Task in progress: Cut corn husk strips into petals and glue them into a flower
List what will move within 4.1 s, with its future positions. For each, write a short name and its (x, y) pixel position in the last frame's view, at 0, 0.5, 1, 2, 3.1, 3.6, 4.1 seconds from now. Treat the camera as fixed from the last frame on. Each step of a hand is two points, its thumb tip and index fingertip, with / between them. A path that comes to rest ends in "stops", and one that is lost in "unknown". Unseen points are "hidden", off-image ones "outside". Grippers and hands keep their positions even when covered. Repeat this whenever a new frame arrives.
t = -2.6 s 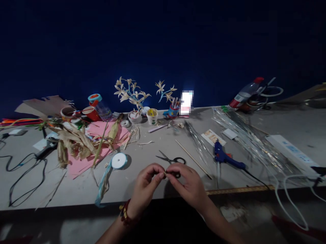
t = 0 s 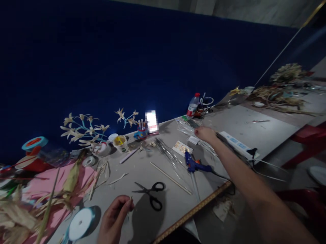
thin corn husk strip: (131, 203) (128, 206) (127, 203) (126, 210) (130, 215) (127, 214) (128, 208)
short thin wire stem: hidden hidden hidden (136, 206) (135, 213) stops
left hand: (131, 199)/(131, 206) (127, 203)/(127, 211) (127, 201)/(127, 209) (125, 208)/(126, 209) (129, 212)/(129, 209) (126, 212)/(126, 210) (126, 210)/(127, 211)
right hand: (194, 137)/(195, 133) (180, 134)/(180, 129) unknown

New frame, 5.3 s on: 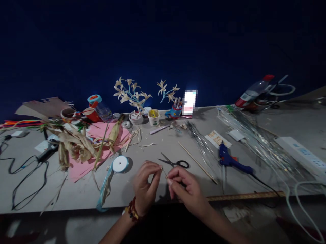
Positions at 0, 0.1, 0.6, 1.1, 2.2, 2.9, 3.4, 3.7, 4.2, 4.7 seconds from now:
thin corn husk strip: (161, 169) (163, 171) (161, 171) (160, 172) (160, 175) (162, 176) (162, 174) (163, 174) (164, 174) (170, 192)
left hand: (160, 172)/(164, 171) (161, 173)/(164, 172) (160, 170)/(160, 168) (157, 172)/(160, 171) (157, 173)/(160, 173) (158, 174)/(159, 175) (159, 172)/(159, 174) (161, 171)/(160, 174) (163, 172)/(162, 175) (173, 192)/(171, 192)
right hand: (167, 180)/(169, 183) (168, 179)/(169, 182) (169, 179)/(169, 184) (169, 180)/(170, 185) (165, 181)/(166, 186) (165, 180)/(165, 185) (164, 179)/(165, 184) (164, 178)/(166, 183) (165, 179)/(167, 183) (173, 188)/(170, 188)

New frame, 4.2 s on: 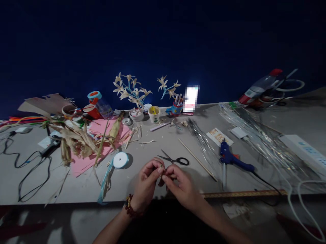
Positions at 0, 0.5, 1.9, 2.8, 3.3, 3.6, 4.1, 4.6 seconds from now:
thin corn husk strip: (163, 170) (169, 189) (170, 178) (170, 176) (170, 173) (170, 174) (170, 171) (169, 170)
left hand: (163, 168)/(161, 171) (172, 188)/(170, 188) (169, 178)/(169, 182) (170, 175)/(170, 177) (168, 175)/(171, 179) (168, 175)/(171, 180) (168, 173)/(169, 179) (167, 170)/(166, 176)
right hand: (164, 176)/(166, 179) (172, 184)/(168, 184) (173, 175)/(176, 178) (171, 174)/(173, 176) (172, 170)/(173, 172) (171, 173)/(171, 170) (174, 171)/(173, 168) (236, 164)/(231, 153)

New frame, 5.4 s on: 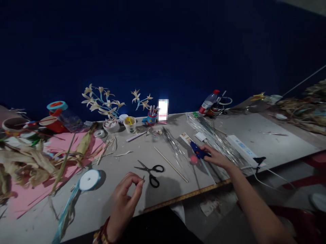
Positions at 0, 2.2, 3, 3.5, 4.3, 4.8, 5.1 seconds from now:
blue hot glue gun: (200, 151) (167, 193) (166, 199) stops
right hand: (203, 157)/(200, 152) (164, 198)/(163, 195) (170, 193)/(164, 192) (170, 188)/(167, 191) stops

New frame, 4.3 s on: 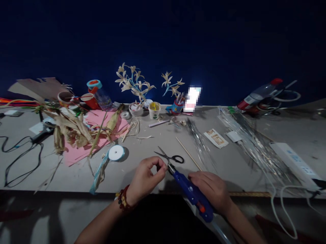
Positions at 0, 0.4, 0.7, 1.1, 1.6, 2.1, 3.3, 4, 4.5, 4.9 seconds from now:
thin corn husk strip: (167, 167) (167, 166) (167, 167) (166, 167) (167, 167) (167, 167) (168, 167) (151, 158) (148, 156) (151, 153)
blue hot glue gun: (193, 194) (192, 192) (192, 193) (193, 193) (195, 193) (195, 193) (198, 197) (208, 165) (226, 153) (229, 153)
left hand: (165, 166)/(164, 172) (163, 167)/(164, 172) (163, 167)/(164, 172) (163, 167)/(163, 173) (164, 167)/(164, 173) (164, 167)/(164, 174) (165, 168)/(165, 174) (150, 158)/(148, 162) (147, 157)/(146, 162) (151, 153)/(149, 159)
right hand: (196, 182)/(190, 183) (197, 182)/(190, 182) (196, 183)/(190, 183) (197, 183)/(190, 183) (197, 181)/(192, 184) (198, 180)/(193, 185) (199, 182)/(194, 187) (211, 168)/(207, 163) (229, 160)/(226, 152) (226, 155)/(224, 151)

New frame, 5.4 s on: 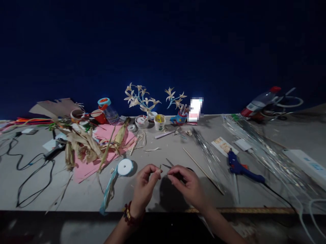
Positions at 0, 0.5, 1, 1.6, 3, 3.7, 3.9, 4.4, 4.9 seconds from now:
thin corn husk strip: (160, 170) (160, 173) (158, 176) (156, 171) (154, 171) (170, 174) (171, 175) stops
small corn husk petal: hidden hidden hidden hidden (160, 141) (173, 170) (173, 172) (174, 174) (175, 175)
left hand: (159, 169)/(159, 176) (160, 171)/(159, 176) (157, 175)/(157, 182) (156, 170)/(155, 177) (153, 170)/(153, 176) (169, 175)/(169, 178) (171, 176)/(171, 178) stops
right hand: (171, 176)/(169, 176) (166, 177)/(166, 178) (167, 150)/(166, 148) (169, 140)/(168, 139) (162, 143)/(159, 143) (176, 170)/(175, 164) (177, 172)/(175, 162) (177, 174)/(178, 175) (179, 173)/(180, 175)

